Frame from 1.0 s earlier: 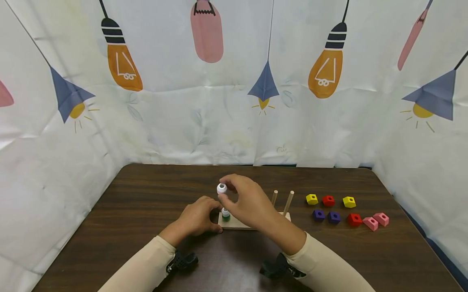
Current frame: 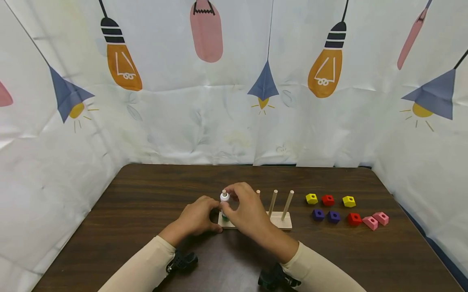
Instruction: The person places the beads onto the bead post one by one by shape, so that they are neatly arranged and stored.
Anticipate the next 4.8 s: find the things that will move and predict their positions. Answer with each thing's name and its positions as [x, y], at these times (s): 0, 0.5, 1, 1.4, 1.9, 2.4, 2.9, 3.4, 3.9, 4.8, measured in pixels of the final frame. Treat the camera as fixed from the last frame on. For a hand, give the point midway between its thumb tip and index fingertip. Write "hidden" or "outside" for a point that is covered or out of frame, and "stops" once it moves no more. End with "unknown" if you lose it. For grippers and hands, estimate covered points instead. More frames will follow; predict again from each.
purple triangular bead: [318, 214] [318, 214] [318, 214] [318, 214] [318, 214] [318, 214] [318, 214] [318, 214] [319, 214] [309, 206]
right hand: [216, 200] [224, 193] [221, 201] [224, 207] [233, 221] [250, 237] [277, 238] [307, 223] [316, 221] [307, 210]

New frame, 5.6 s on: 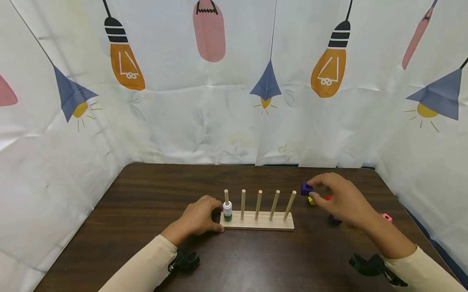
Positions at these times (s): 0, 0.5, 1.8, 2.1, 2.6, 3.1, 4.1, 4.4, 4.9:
purple triangular bead: [306, 189] [300, 181] [271, 186] [264, 187] [253, 187] [245, 188] [243, 195] [243, 198] [243, 202]
right hand: [305, 193] [299, 185] [268, 189] [261, 190] [249, 191] [241, 191] [240, 192] [242, 193] [243, 196]

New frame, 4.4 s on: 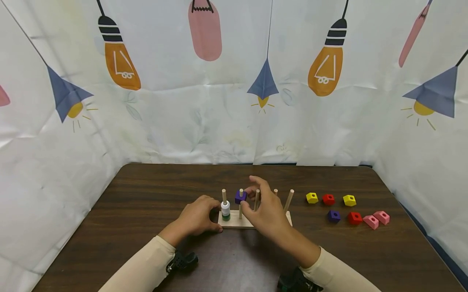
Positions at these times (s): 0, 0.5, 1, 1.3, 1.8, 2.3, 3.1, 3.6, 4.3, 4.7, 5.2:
purple triangular bead: [241, 198] [240, 202] [240, 209] [240, 212] [240, 215] stops
purple triangular bead: [334, 217] [334, 217] [334, 217] [334, 217] [334, 217] [334, 217] [334, 217] [333, 217] [331, 216] [324, 216] [311, 215]
right hand: [239, 192] [240, 195] [241, 201] [240, 204] [240, 207] [244, 216] [281, 232] [314, 220] [325, 221] [318, 221] [306, 219]

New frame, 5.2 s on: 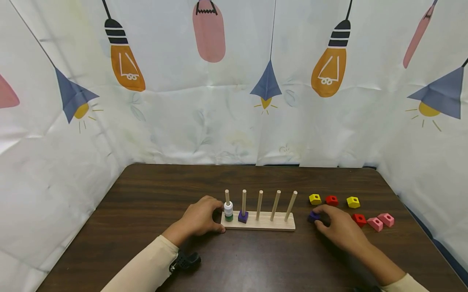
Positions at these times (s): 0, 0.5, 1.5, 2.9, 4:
purple triangular bead: [314, 217] [309, 210] [308, 191] [286, 184] [264, 188]
right hand: [309, 220] [305, 214] [305, 195] [283, 190] [261, 192]

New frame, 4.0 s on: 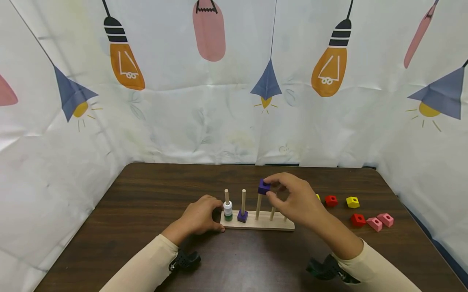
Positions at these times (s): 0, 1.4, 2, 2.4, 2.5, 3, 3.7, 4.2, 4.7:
purple triangular bead: [264, 187] [243, 189] [243, 196] [243, 204] [243, 206] [242, 211] stops
right hand: [260, 191] [237, 192] [240, 193] [245, 196] [245, 197] [243, 203] [248, 220] [269, 235] [313, 225]

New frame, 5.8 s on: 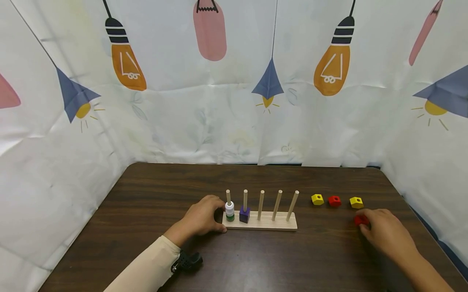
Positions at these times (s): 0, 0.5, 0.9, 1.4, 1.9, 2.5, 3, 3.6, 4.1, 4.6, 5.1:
red square bead: [361, 221] [353, 220] [341, 220] [326, 214] [320, 206] [312, 196] [308, 189] [302, 183] [287, 183] [275, 185] [265, 187]
right hand: [355, 225] [346, 224] [335, 225] [321, 218] [316, 210] [308, 201] [304, 193] [297, 186] [283, 186] [270, 188] [259, 188]

